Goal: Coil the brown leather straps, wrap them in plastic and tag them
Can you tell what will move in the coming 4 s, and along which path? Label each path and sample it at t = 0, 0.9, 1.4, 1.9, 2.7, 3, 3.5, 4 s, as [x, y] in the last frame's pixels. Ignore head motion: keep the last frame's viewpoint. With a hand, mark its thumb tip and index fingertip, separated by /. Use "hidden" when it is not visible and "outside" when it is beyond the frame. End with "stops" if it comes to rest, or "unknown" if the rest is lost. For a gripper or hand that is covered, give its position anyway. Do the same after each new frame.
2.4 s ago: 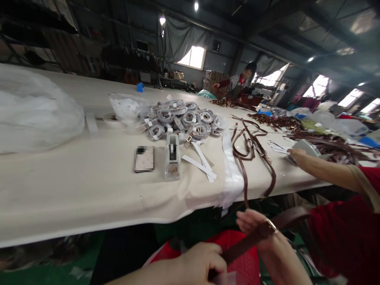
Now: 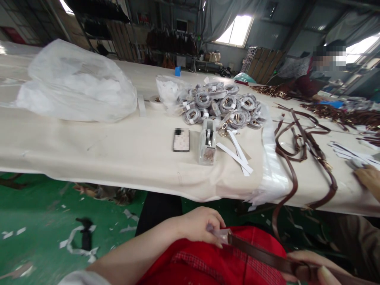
brown leather strap with gold buckle: [279, 263] [287, 274] [279, 255] [272, 254] [257, 250] [259, 253] [256, 242] [259, 253]
clear plastic sleeve: [222, 236] [227, 259] [224, 250] [225, 247] [224, 253] [224, 247] [226, 245] [226, 239]
left hand: [224, 257]/[217, 244] [232, 256]/[230, 267] [233, 242]/[217, 256] [233, 236]/[229, 260] [231, 255]/[232, 263] [229, 247]/[230, 253] [232, 232]/[237, 257] [241, 252]/[235, 257]

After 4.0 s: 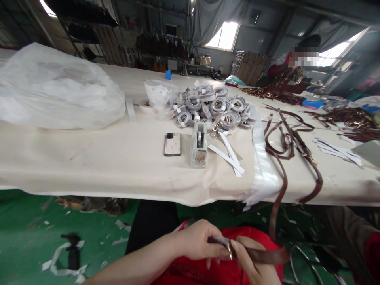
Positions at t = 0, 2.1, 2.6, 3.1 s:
brown leather strap with gold buckle: [252, 255] [299, 237] [339, 196] outside
clear plastic sleeve: [220, 244] hidden [307, 227] [360, 267]
right hand: [235, 243]/[237, 257] [278, 220]/[268, 202] [365, 155]/[306, 150] unknown

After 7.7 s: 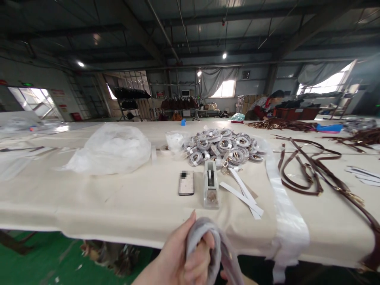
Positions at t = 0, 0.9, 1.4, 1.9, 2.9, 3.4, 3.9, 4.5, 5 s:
brown leather strap with gold buckle: [208, 241] [229, 280] outside outside hidden hidden outside outside outside
clear plastic sleeve: [209, 241] [233, 284] outside outside hidden hidden outside outside outside
white paper strip: hidden hidden hidden hidden [236, 193] [235, 190] [248, 205] [240, 199] [240, 199]
left hand: [198, 213]/[214, 247] outside [213, 254]/outside outside/[241, 284] unknown

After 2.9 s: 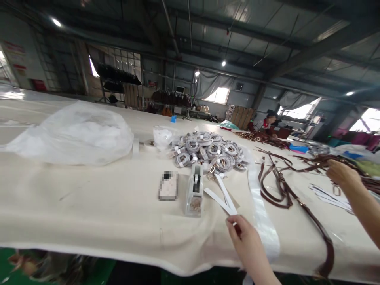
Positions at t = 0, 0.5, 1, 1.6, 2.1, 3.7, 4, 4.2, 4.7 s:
white paper strip: [221, 203] [220, 198] [231, 217] [224, 209] [225, 209] outside outside outside outside
right hand: [228, 224]/[227, 223] [230, 208]/[229, 206] [240, 230]/[242, 232] [233, 230]/[232, 231] [233, 234]/[231, 235] unknown

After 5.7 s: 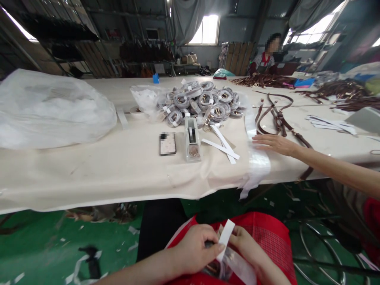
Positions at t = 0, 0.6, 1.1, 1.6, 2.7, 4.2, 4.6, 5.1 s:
brown leather strap with gold buckle: [217, 265] [218, 260] [219, 264] [220, 264] [212, 259] [197, 259] [200, 247] [203, 236]
clear plastic sleeve: [229, 265] [224, 259] [224, 262] [226, 264] [213, 260] [197, 260] [203, 244] [207, 230]
white paper strip: [226, 237] [225, 230] [224, 231] [224, 235] [212, 236] [202, 242] [202, 238] [202, 234]
left hand: [224, 247]/[220, 255] [221, 239]/[221, 241] [222, 245]/[216, 235] [223, 254]/[218, 237] [216, 242]/[222, 240] [210, 229]/[209, 248] unknown
right hand: [219, 232]/[222, 243] [227, 227]/[223, 233] [220, 241]/[222, 244] [219, 243]/[223, 247] [228, 252]/[212, 236] [210, 250]/[202, 246] [201, 153]/[201, 155] [193, 146]/[195, 152]

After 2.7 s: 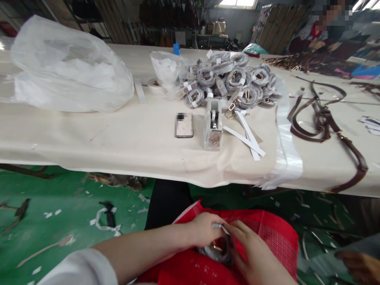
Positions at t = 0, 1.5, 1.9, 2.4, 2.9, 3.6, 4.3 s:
brown leather strap with gold buckle: [217, 248] [205, 248] [208, 236] [212, 226] [214, 217] [214, 240] [209, 236]
clear plastic sleeve: [218, 249] [205, 248] [211, 235] [217, 222] [221, 211] [219, 230] [216, 228]
white paper strip: [220, 227] [212, 233] [211, 228] [211, 223] [210, 219] [216, 231] [212, 222]
piece of clear tape: hidden hidden hidden [216, 132] [230, 165] [218, 238] [213, 231]
left hand: [224, 234]/[229, 233] [222, 223]/[216, 238] unknown
right hand: [236, 247]/[220, 228] [221, 245]/[212, 237] [225, 142]/[222, 144] [216, 132]/[216, 140] [227, 164]/[228, 172] [221, 238]/[220, 252] [213, 238]/[210, 251]

